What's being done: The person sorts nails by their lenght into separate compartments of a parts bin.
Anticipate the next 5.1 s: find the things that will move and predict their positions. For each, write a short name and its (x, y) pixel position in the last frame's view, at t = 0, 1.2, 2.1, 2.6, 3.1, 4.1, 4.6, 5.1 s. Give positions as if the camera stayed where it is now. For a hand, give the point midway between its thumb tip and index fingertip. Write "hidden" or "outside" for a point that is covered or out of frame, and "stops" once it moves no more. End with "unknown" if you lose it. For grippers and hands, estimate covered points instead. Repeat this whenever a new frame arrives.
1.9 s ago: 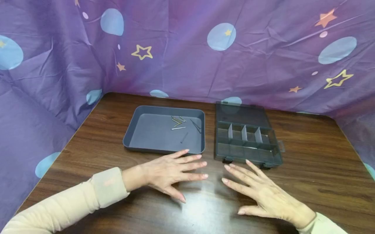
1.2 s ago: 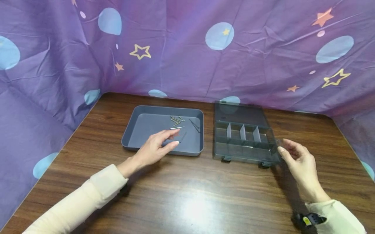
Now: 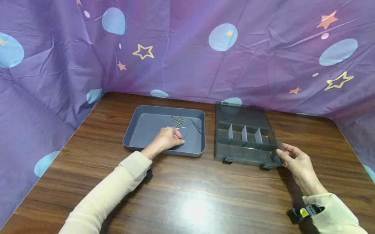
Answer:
long silver nail: (185, 136) (185, 136) (219, 127) (239, 127) (241, 129) (239, 136) (238, 139) (238, 139)
left hand: (189, 139) (187, 140) (219, 132) (240, 132) (243, 134) (243, 134) (233, 132) (206, 127)

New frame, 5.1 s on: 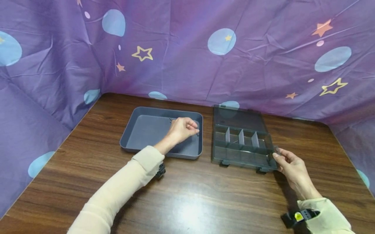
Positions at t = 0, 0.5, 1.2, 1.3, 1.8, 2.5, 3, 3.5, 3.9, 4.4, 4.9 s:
long silver nail: (176, 130) (176, 130) (176, 131) (176, 130) (176, 131) (179, 132) (192, 123) (222, 124) (235, 129) (239, 134) hidden
left hand: (203, 129) (177, 128) (176, 131) (176, 131) (176, 132) (178, 132) (191, 128) (220, 129) (233, 133) (239, 136) (240, 137)

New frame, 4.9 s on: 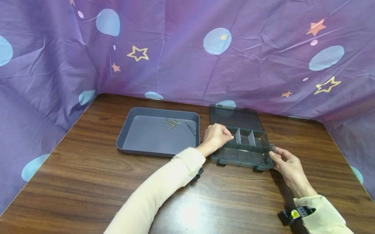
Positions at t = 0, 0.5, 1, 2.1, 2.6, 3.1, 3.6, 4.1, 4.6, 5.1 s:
left hand: (237, 136) (236, 138) (233, 136) (172, 117) (173, 119) (173, 119) (173, 119) (174, 122) stops

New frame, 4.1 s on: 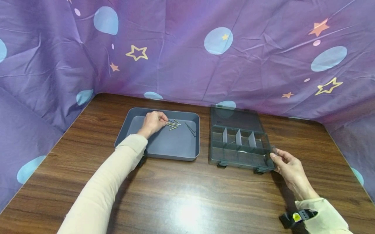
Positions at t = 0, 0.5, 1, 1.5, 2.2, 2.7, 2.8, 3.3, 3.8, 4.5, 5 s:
long silver nail: (173, 124) (174, 125) (174, 125) (173, 126) (189, 122) (215, 126) (219, 127) (232, 132) (235, 135) (233, 140) (230, 139)
left hand: (173, 122) (173, 125) (173, 125) (172, 126) (188, 125) (212, 129) (217, 130) (231, 134) (236, 137) (236, 139) (231, 136)

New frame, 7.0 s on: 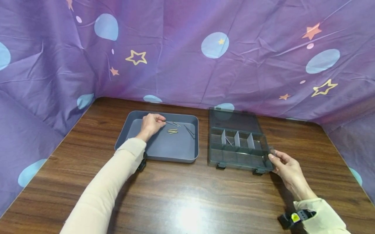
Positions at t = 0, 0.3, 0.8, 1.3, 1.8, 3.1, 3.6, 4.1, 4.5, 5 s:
long silver nail: (171, 123) (171, 123) (171, 123) (171, 124) (170, 126) (181, 123) (204, 124) (226, 130) (231, 134) (233, 136)
left hand: (171, 121) (172, 121) (172, 121) (172, 123) (170, 125) (180, 125) (202, 128) (223, 134) (229, 136) (233, 139)

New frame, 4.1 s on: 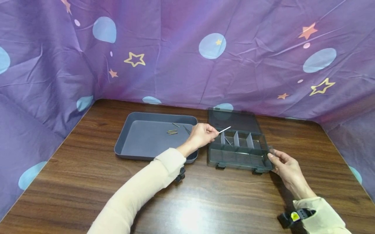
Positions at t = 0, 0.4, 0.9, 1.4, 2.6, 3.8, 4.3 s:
long silver nail: (224, 130) (230, 134) (232, 135) (231, 140) stops
left hand: (222, 134) (228, 136) (232, 139) (233, 141) (204, 131) (193, 132) (193, 132)

